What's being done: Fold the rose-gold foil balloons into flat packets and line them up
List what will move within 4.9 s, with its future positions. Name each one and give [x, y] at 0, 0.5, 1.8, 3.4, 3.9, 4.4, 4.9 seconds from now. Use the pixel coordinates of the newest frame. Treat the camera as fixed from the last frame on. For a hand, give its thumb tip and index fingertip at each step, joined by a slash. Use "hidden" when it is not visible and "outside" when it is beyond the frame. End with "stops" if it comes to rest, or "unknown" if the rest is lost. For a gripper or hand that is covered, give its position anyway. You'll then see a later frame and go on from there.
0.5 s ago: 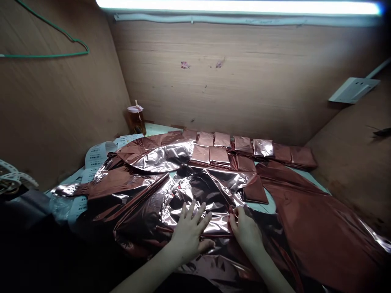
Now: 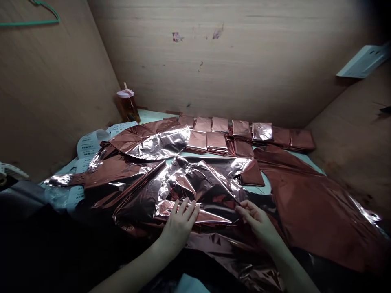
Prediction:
rose-gold foil balloon: [202, 195] [203, 224] [198, 201] [194, 189] stops
folded rose-gold foil packet: [252, 174] [252, 174] [252, 174] [248, 177] [211, 115] [202, 123] [202, 123]
right hand: [238, 207]/[236, 210] [244, 257]/[233, 239] [232, 231]/[219, 215] [255, 188]/[242, 171] [210, 118]/[209, 112] [197, 140]/[196, 130] [214, 215]/[199, 198]

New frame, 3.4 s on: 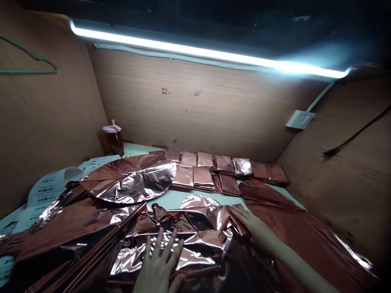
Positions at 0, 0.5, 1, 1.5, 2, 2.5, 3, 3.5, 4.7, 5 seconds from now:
rose-gold foil balloon: [180, 243] [181, 243] [182, 244] [183, 244] [186, 256] [180, 283] outside outside [170, 259] [170, 257]
folded rose-gold foil packet: [238, 218] [196, 152] [188, 157] stops
right hand: [247, 232]/[231, 211] [196, 154]/[195, 149] [183, 178]/[182, 167] [206, 282]/[186, 255] [185, 227]/[182, 224] outside/[177, 284] outside outside [186, 288]/outside [188, 267]/[185, 261]

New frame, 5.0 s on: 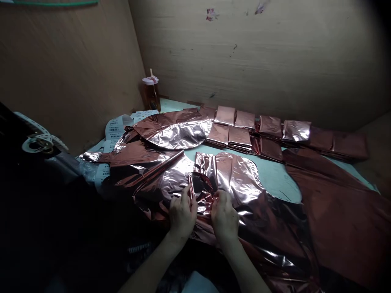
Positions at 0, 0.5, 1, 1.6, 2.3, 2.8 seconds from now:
rose-gold foil balloon: [203, 189] [209, 190] [212, 209] [209, 193] [204, 191] [273, 139]
left hand: [193, 196]/[191, 184] [204, 196]/[206, 184] [201, 219]/[210, 213] [198, 192]/[195, 179] [193, 201]/[207, 180] [191, 189]/[198, 178]
right hand: [218, 199]/[215, 195] [217, 208]/[208, 189] [223, 231]/[212, 214] [220, 186]/[220, 185] [197, 212]/[205, 176] [272, 154]/[269, 138]

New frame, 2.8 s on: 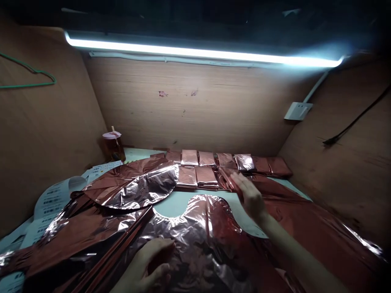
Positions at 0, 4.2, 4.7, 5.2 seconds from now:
rose-gold foil balloon: [205, 244] [229, 268] [224, 267] [214, 277]
left hand: [165, 268]/[172, 243] [213, 233]/[209, 217] outside outside
right hand: [235, 192]/[228, 178] [330, 245]/[318, 246] [232, 200]/[234, 194] [212, 199]/[215, 198]

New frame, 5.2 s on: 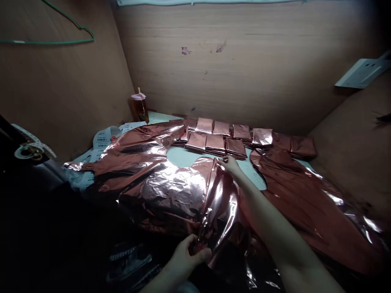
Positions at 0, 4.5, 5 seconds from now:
rose-gold foil balloon: [205, 203] [202, 191] [172, 178]
left hand: [213, 254]/[207, 247] [190, 224]/[200, 214] [198, 225]/[200, 222]

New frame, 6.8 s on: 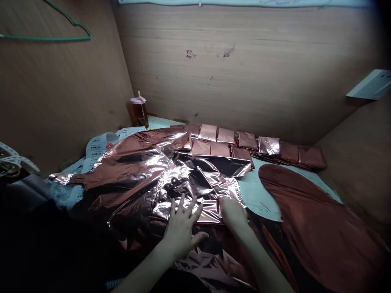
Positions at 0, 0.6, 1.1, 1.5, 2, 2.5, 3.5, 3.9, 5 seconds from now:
rose-gold foil balloon: [202, 195] [201, 197] [206, 209] [210, 207] [207, 202] [206, 211] [202, 222] [208, 242] [204, 241]
left hand: [205, 233]/[205, 206] [187, 228]/[194, 205] [169, 206]/[167, 214] [209, 230]/[208, 206] [200, 214]/[199, 198] [200, 225]/[197, 215] [189, 214]/[189, 193] [201, 260]/[211, 228] [197, 252]/[206, 246]
right hand: [220, 197]/[221, 205] [228, 230]/[215, 219] [236, 212]/[241, 220] [234, 207]/[241, 217] [216, 212]/[215, 198] [208, 194]/[203, 194] [217, 224]/[214, 205] [223, 263]/[216, 237] [221, 258]/[207, 244]

